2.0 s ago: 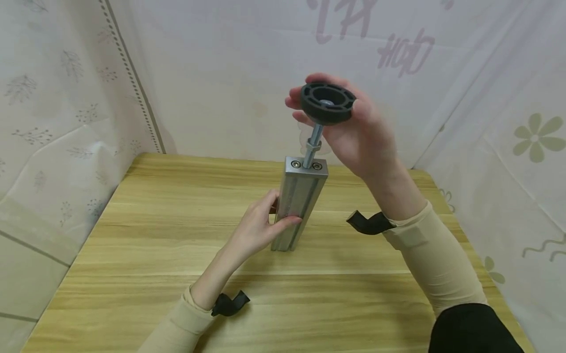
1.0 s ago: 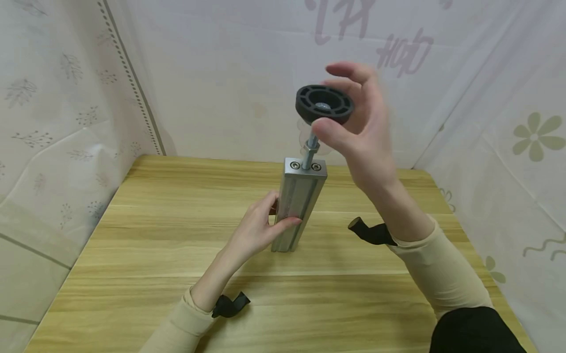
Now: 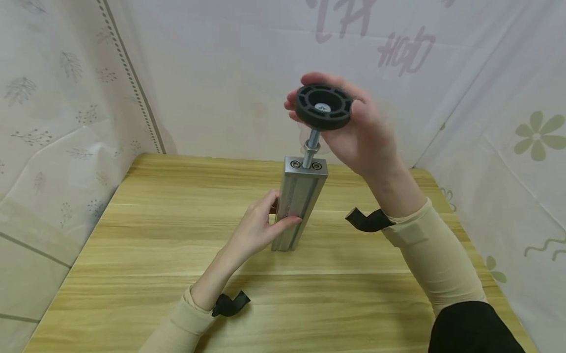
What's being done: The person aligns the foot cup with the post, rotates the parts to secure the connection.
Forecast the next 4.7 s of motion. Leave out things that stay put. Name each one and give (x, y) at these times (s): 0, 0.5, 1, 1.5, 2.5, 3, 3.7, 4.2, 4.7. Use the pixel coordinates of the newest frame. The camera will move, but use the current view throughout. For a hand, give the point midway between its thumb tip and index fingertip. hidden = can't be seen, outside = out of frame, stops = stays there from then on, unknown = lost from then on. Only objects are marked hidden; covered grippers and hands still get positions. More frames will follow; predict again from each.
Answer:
right hand: (321, 92) (312, 96) (312, 96) (323, 83) (310, 102) (309, 97) (314, 92) (319, 103) (310, 104)

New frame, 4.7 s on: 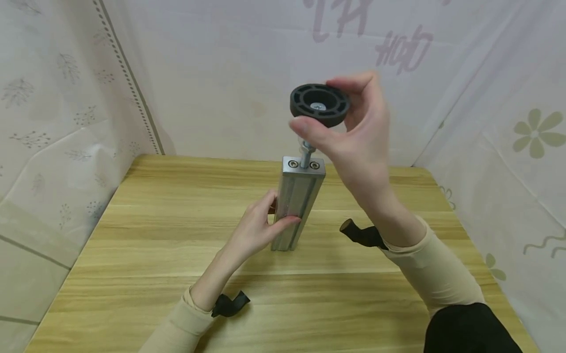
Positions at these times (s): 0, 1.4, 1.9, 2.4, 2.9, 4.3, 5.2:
right hand: (305, 104) (317, 98) (313, 102) (309, 99) (309, 85) (305, 102) (311, 86)

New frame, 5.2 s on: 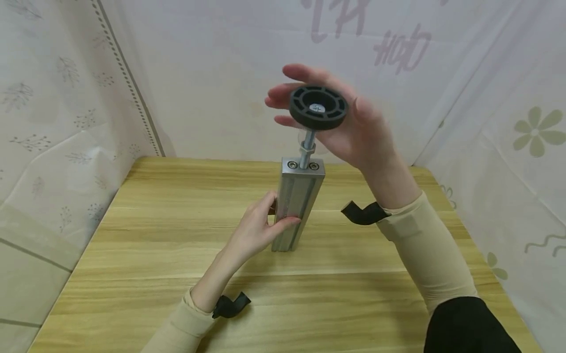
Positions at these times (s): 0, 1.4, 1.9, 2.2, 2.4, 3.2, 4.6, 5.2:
right hand: (309, 87) (304, 105) (325, 89) (312, 97) (310, 101) (295, 101) (311, 106) (307, 108)

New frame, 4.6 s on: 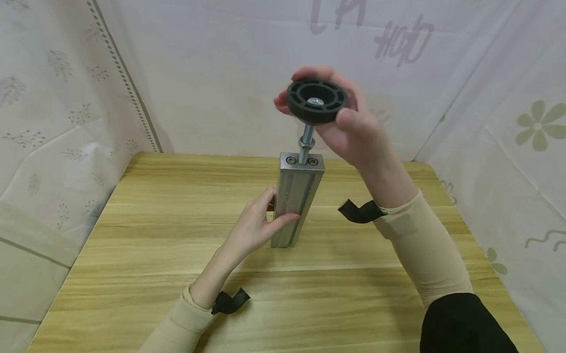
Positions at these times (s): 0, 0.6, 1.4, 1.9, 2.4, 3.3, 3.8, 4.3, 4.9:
right hand: (309, 96) (305, 98) (308, 85) (309, 99) (300, 96) (304, 115) (292, 150) (288, 172) (289, 172)

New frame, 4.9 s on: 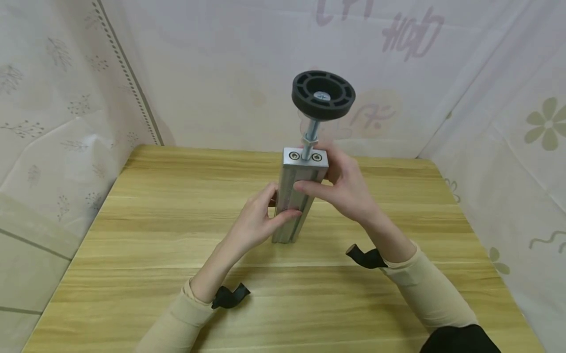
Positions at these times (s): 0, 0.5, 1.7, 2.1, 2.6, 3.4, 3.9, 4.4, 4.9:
silver aluminum profile post: (297, 192) (296, 192) (299, 201) (298, 205) (293, 210) (284, 216) (281, 218) stops
black foot cup with threaded stem: (321, 104) (320, 103) (393, 124) (396, 137) (394, 150) (390, 176) (388, 187) (390, 193) (391, 196)
left hand: (287, 205) (289, 203) (291, 193) (290, 192) (287, 200) (287, 202) (287, 206) (289, 208) (292, 212)
right hand: (293, 168) (293, 168) (318, 171) (321, 175) (321, 182) (325, 195) (325, 203) (327, 206) (329, 206)

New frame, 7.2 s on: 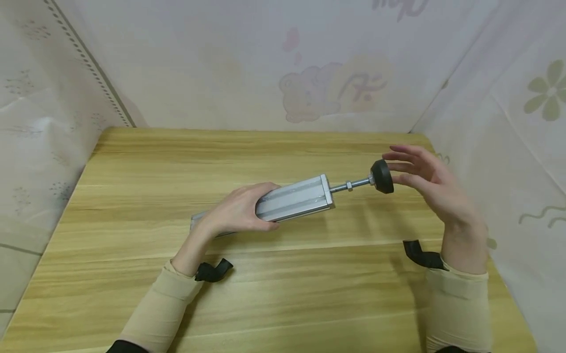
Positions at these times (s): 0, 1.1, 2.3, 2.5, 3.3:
black foot cup with threaded stem: (373, 178) (368, 187) stops
left hand: (274, 210) (272, 214) (286, 210) stops
right hand: (389, 163) (369, 187) stops

